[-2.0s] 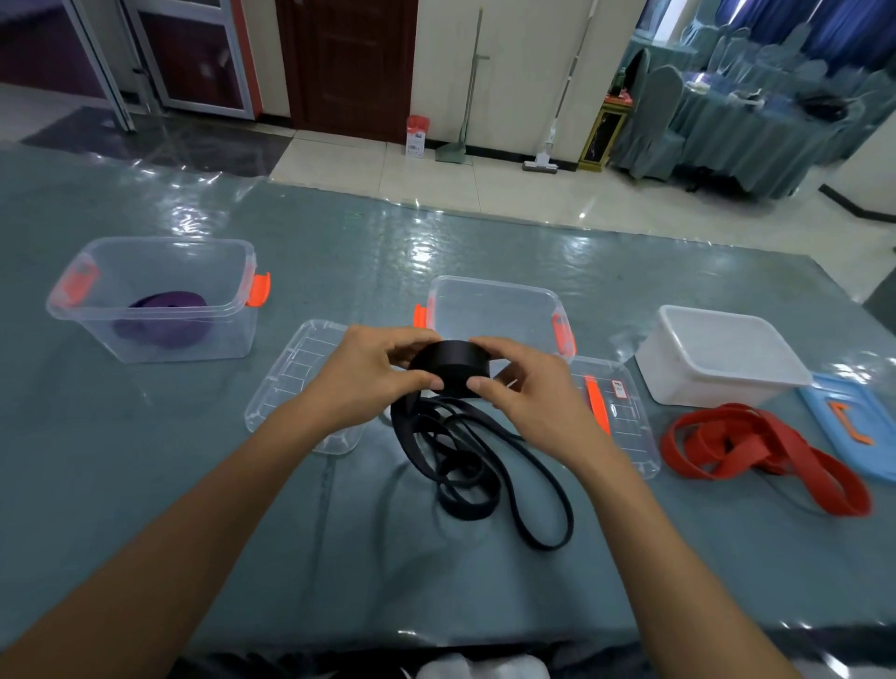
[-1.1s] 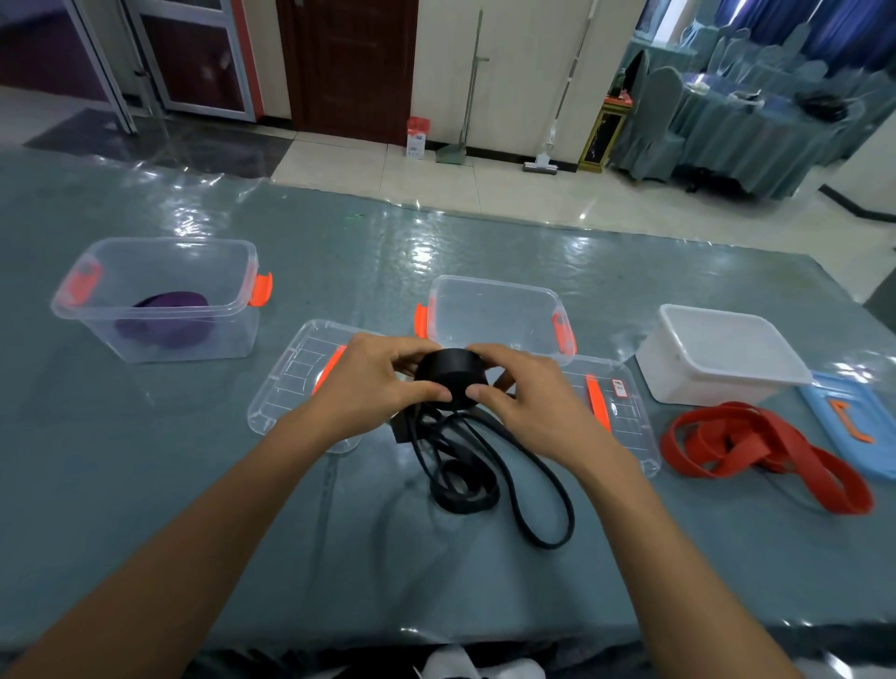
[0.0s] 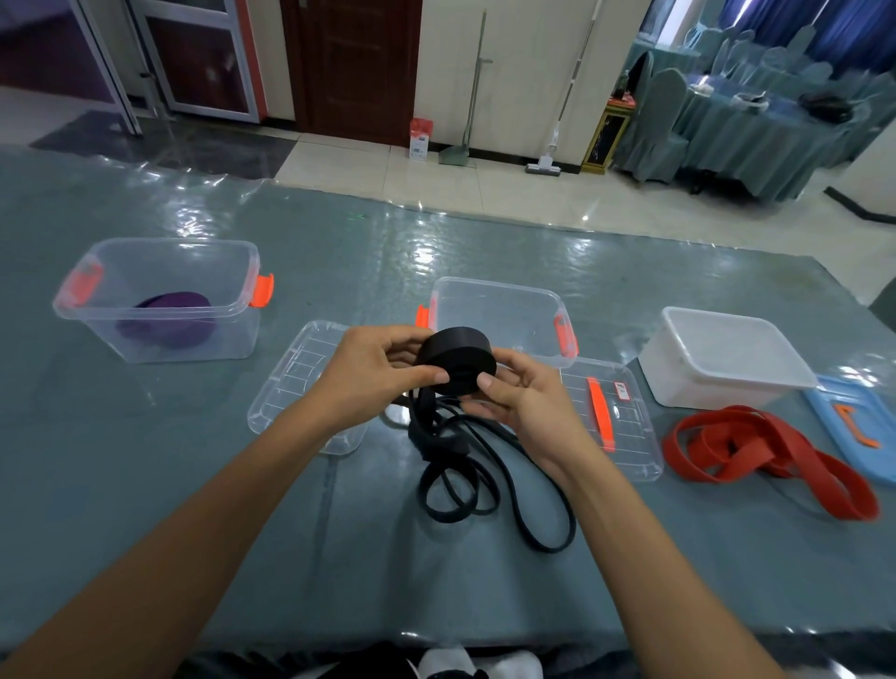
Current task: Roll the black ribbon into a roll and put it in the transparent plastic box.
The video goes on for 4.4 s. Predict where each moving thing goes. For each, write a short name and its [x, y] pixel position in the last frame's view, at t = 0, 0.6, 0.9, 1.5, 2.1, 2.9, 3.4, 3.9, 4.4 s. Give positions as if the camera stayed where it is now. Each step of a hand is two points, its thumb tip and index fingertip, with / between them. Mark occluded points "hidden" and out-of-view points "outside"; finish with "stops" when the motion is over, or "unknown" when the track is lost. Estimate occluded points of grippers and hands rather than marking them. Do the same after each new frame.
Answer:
wide black ribbon: [456, 364] [480, 366] [502, 359] [542, 299] [491, 260] [481, 288] [461, 309] [441, 297] [444, 296]
left hand: [445, 378]/[446, 338] [456, 387]/[462, 345] [483, 381]/[488, 342] [526, 317]/[531, 278] [499, 280]/[492, 240] [515, 312]/[509, 271] [481, 330]/[481, 293] [472, 321]/[469, 280] [461, 318]/[452, 278]
right hand: [480, 381]/[473, 354] [505, 377]/[503, 341] [531, 373]/[527, 339] [526, 381]/[520, 344] [521, 362]/[528, 360] [530, 439]/[526, 438] [536, 403]/[525, 405] [531, 431]/[527, 422] [542, 420]/[531, 431]

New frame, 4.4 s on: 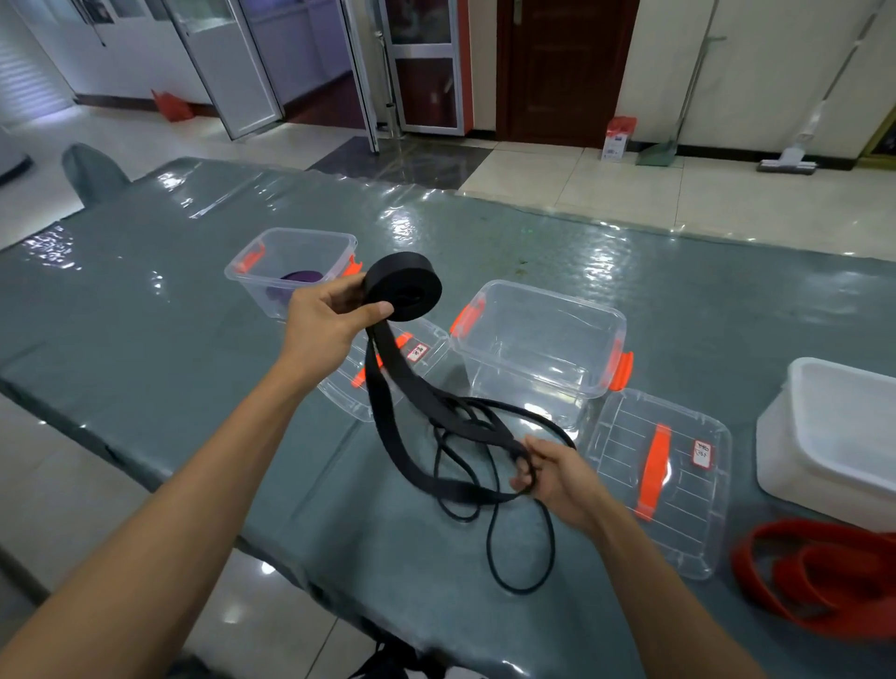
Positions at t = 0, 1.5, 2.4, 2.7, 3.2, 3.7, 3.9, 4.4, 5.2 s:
wide black ribbon: [400, 290] [468, 370] [474, 402] [494, 396] [488, 416] [497, 384] [479, 375] [431, 352] [364, 337]
left hand: [386, 311]/[383, 272] [446, 381]/[459, 345] [464, 412]/[477, 387] [477, 410]/[489, 374] [475, 429]/[484, 406] [464, 403]/[482, 363] [451, 387]/[464, 350] [416, 368]/[426, 326] [353, 352]/[363, 323]
right hand: [522, 444]/[506, 452] [488, 387]/[492, 348] [489, 418]/[490, 363] [510, 415]/[512, 374] [499, 430]/[494, 380] [516, 400]/[521, 362] [495, 400]/[503, 362] [448, 369]/[444, 335] [379, 352]/[373, 328]

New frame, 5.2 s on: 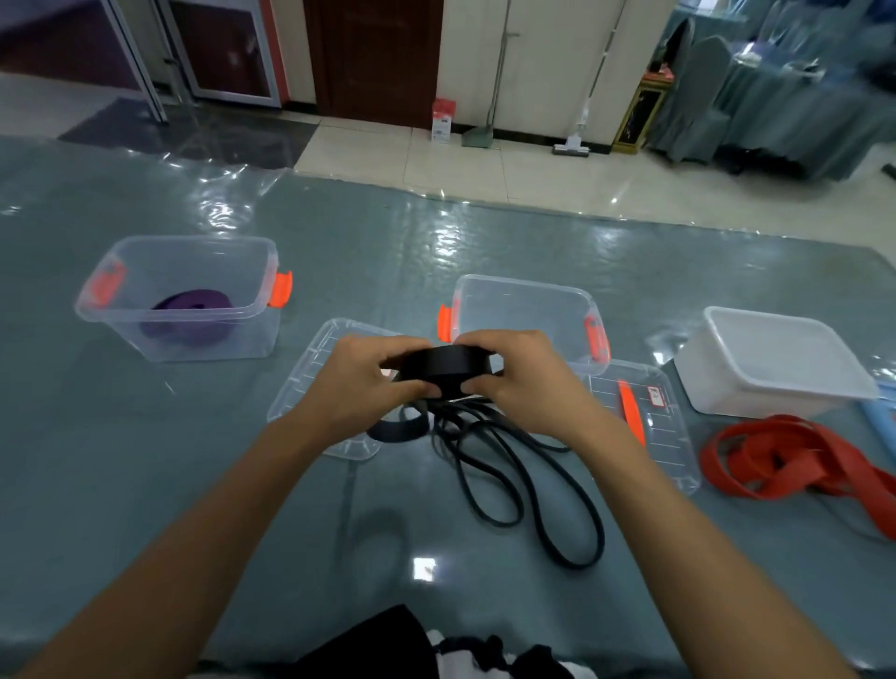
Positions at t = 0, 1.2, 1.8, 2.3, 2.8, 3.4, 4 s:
wide black ribbon: [444, 370] [440, 415] [424, 407] [455, 392] [482, 389] [548, 316] [505, 342]
left hand: [433, 390]/[441, 354] [418, 442]/[422, 389] [414, 425]/[420, 388] [428, 381]/[428, 344] [459, 361]/[466, 343] [519, 324]/[520, 308] [485, 345]/[490, 340]
right hand: [468, 383]/[454, 357] [470, 434]/[460, 381] [451, 417]/[428, 381] [483, 401]/[476, 361] [511, 386]/[499, 351] [570, 319]/[569, 304] [518, 344]/[516, 331]

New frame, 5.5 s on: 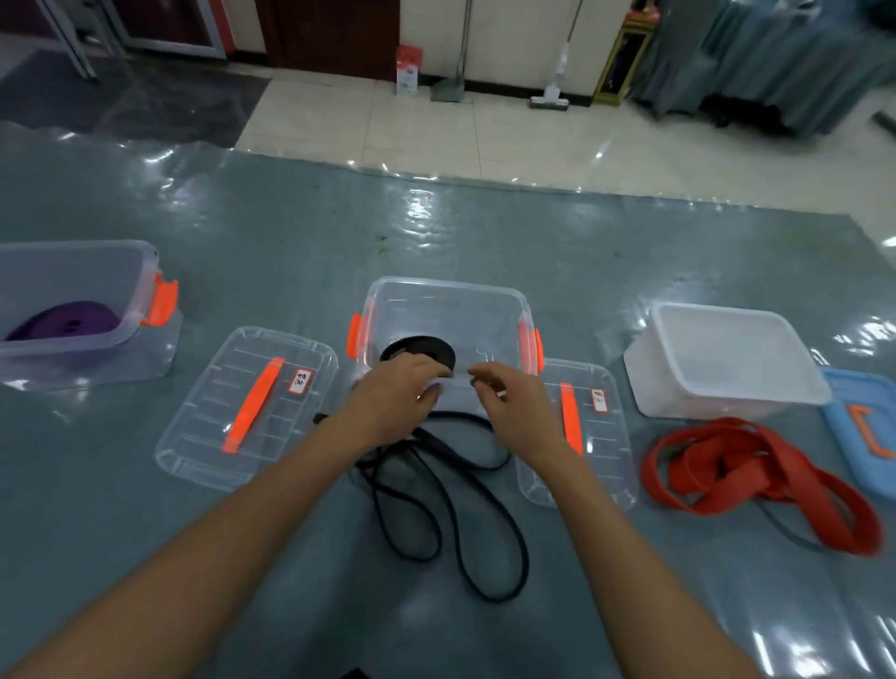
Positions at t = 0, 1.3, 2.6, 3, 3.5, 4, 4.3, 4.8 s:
narrow black ribbon: [440, 483] [432, 479] [498, 459] [508, 465] [529, 445] [529, 447] [540, 436] [521, 444]
left hand: [436, 385]/[445, 373] [394, 506]/[410, 464] [534, 479]/[528, 462] [556, 482]/[547, 449] [566, 455]/[567, 444] [563, 462]/[560, 457] [577, 462]/[575, 438] [555, 465]/[557, 446]
right hand: [481, 383]/[468, 373] [493, 503]/[477, 490] [573, 474]/[574, 443] [583, 470]/[581, 443] [589, 455]/[582, 435] [588, 449]/[587, 445] [593, 441]/[596, 432] [559, 457]/[559, 454]

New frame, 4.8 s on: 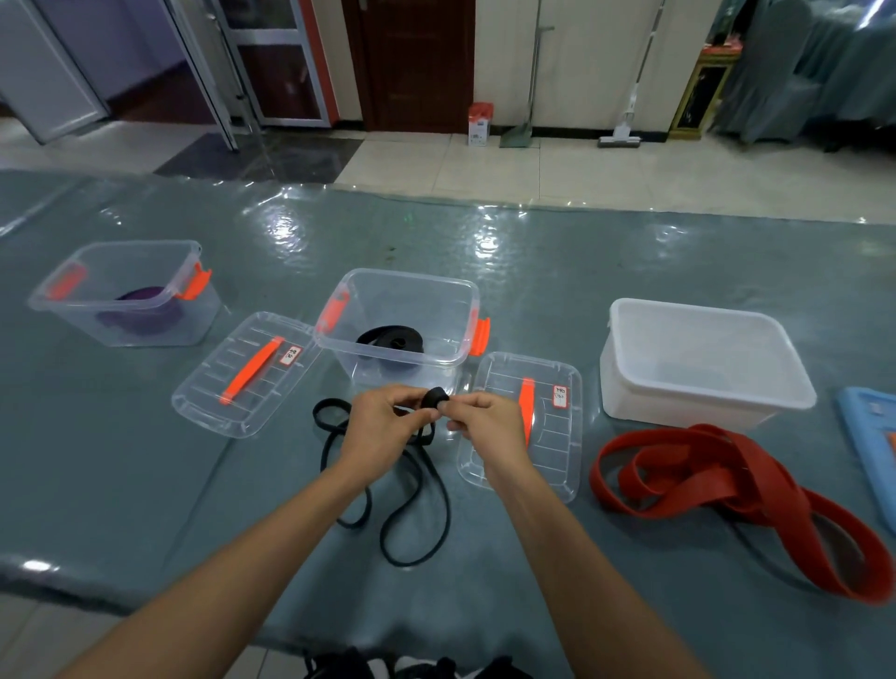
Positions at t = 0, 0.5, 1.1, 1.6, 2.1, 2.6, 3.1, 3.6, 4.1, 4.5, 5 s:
narrow black ribbon: [431, 406] [422, 417] [435, 385] [423, 399] [415, 388] [407, 393] [404, 411] [402, 395] [406, 421] [413, 398] [401, 401]
left hand: [436, 415]/[439, 397] [423, 423]/[428, 418] [438, 395]/[443, 369] [416, 402]/[432, 382] [411, 394]/[417, 380] [405, 395]/[409, 382] [396, 412]/[405, 407] [391, 404]/[400, 386] [400, 423]/[401, 423] [404, 407]/[411, 387] [389, 413]/[396, 391]
right hand: [443, 408]/[445, 406] [436, 415]/[435, 396] [453, 389]/[443, 376] [435, 406]/[428, 393] [425, 402]/[425, 387] [426, 395]/[419, 382] [417, 419]/[412, 403] [417, 407]/[410, 394] [426, 427]/[417, 417] [427, 415]/[423, 395] [416, 408]/[410, 387]

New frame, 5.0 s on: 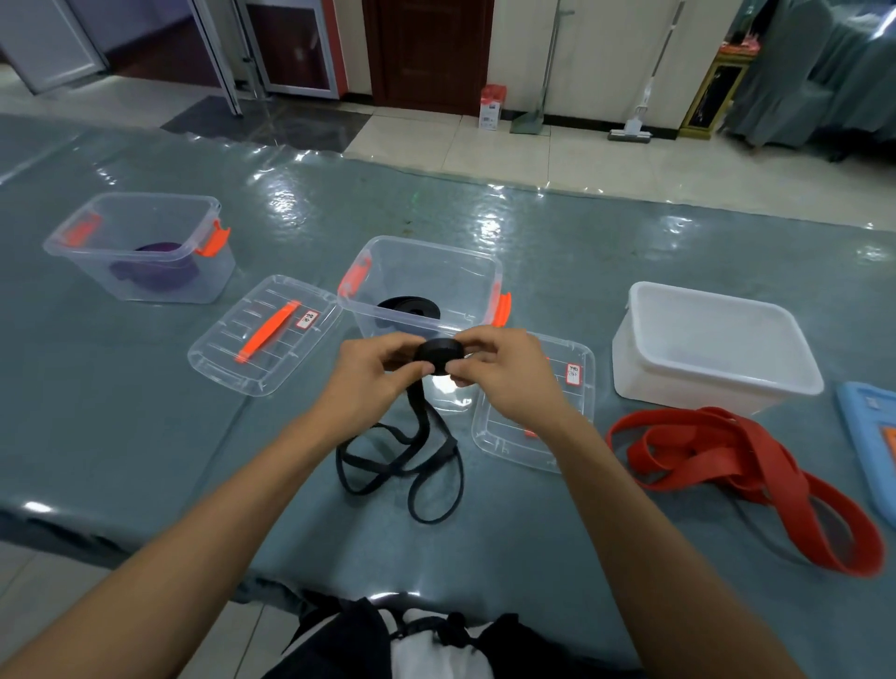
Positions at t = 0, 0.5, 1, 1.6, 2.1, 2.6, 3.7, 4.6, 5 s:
narrow black ribbon: [440, 357] [401, 354] [352, 313] [304, 302] [272, 270] [264, 291] [307, 301] [393, 318] [397, 289]
left hand: [427, 368]/[435, 347] [388, 362]/[397, 350] [337, 324]/[342, 303] [292, 305]/[296, 283] [257, 276]/[265, 259] [254, 294]/[262, 283] [290, 303]/[295, 279] [365, 323]/[377, 298] [372, 299]/[380, 278]
right hand: [454, 364]/[449, 344] [414, 370]/[410, 345] [358, 327]/[354, 306] [329, 308]/[316, 291] [290, 281]/[280, 263] [278, 298]/[266, 285] [323, 310]/[318, 292] [418, 332]/[412, 314] [425, 307]/[428, 274]

